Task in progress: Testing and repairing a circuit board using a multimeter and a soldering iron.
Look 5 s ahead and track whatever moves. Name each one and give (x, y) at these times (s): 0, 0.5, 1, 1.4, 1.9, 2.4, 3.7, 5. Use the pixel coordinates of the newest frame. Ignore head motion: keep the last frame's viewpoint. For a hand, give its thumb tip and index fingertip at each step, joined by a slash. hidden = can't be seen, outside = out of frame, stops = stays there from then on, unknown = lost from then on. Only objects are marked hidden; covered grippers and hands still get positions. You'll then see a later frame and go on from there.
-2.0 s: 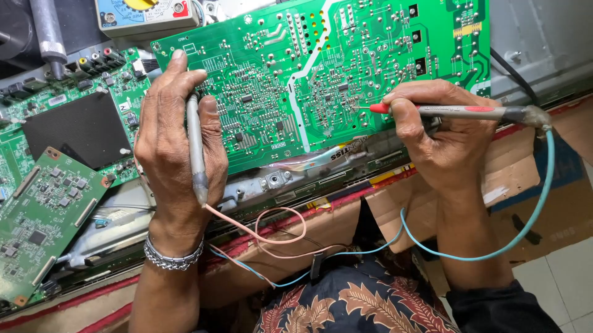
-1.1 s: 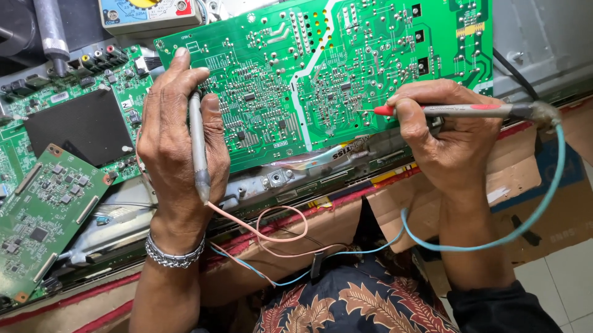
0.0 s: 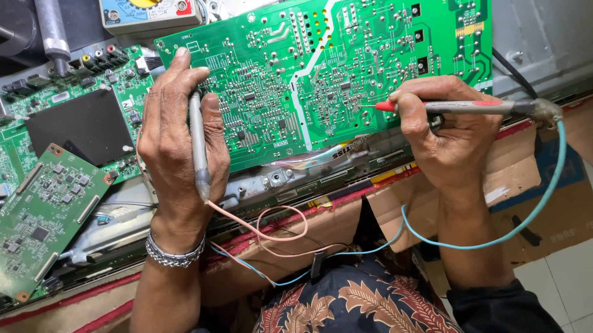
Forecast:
red-tipped multimeter probe: (462, 107) (463, 106) (462, 105) (460, 105) (458, 107) (415, 167) (459, 121) (452, 130)
right hand: (404, 95)/(401, 102) (405, 96)/(404, 100) (405, 95)/(402, 99) (402, 94)/(399, 100) (401, 94)/(395, 99) (374, 132)/(370, 118) (407, 99)/(401, 106) (399, 110)/(392, 108)

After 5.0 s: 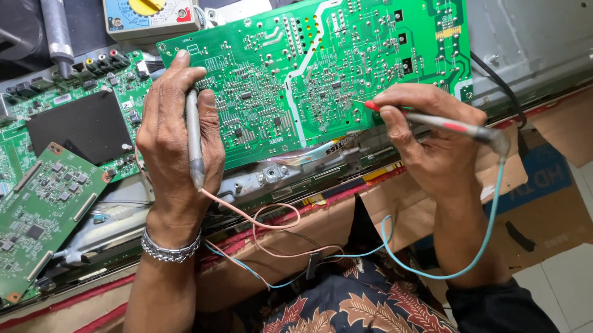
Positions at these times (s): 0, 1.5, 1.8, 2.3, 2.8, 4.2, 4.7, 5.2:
right hand: (385, 104)/(379, 103) (387, 106)/(377, 110) stops

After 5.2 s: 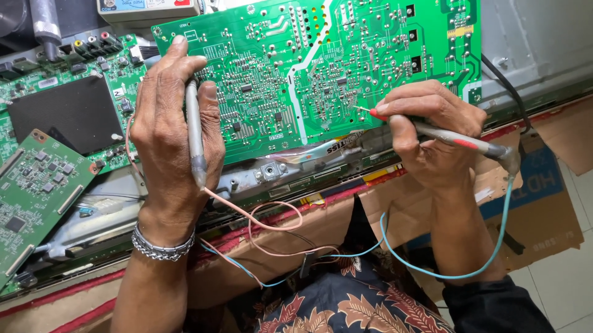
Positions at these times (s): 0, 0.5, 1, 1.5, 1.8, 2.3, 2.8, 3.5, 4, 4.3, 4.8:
red-tipped multimeter probe: (443, 135) (419, 161) (522, 72) (476, 70) (473, 77) (467, 71) (456, 77) (451, 78) stops
right hand: (397, 107)/(383, 112) (395, 153)/(375, 129) (521, 61)/(480, 13) (442, 43)/(425, 32) (433, 52)/(416, 46) (405, 65)/(387, 81) (391, 69)/(378, 85) (389, 70)/(376, 86) stops

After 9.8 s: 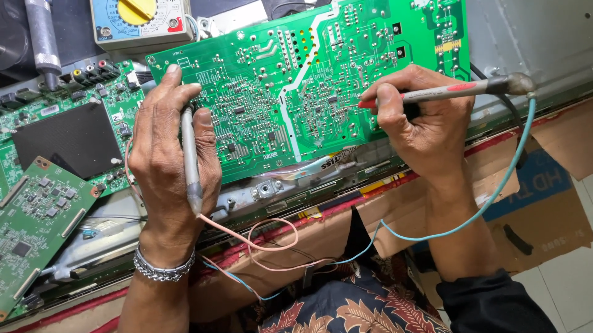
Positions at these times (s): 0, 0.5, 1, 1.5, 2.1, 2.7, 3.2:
red-tipped multimeter probe: (442, 93) (457, 90) (440, 99) (436, 98) (428, 112) (435, 80) (454, 80)
right hand: (383, 84)/(368, 100) (398, 77)/(380, 87) (386, 79)/(369, 87) (381, 80)/(366, 89) (377, 87)/(363, 93) (378, 72)/(363, 85) (395, 66)/(377, 72)

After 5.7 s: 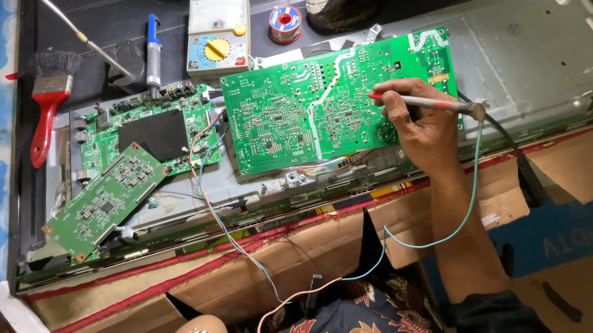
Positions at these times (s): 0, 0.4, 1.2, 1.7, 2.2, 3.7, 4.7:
red-tipped multimeter probe: (424, 102) (426, 102) (452, 100) (500, 78) (489, 86) (485, 78) (484, 78)
black-tipped multimeter probe: hidden hidden (175, 117) (174, 131) (170, 132) (168, 137) (168, 138)
right hand: (386, 94)/(377, 92) (389, 90)/(380, 89) (410, 86)/(415, 72) (481, 52)/(477, 43) (456, 59)/(453, 53) (447, 59)/(452, 51) (447, 59)/(450, 50)

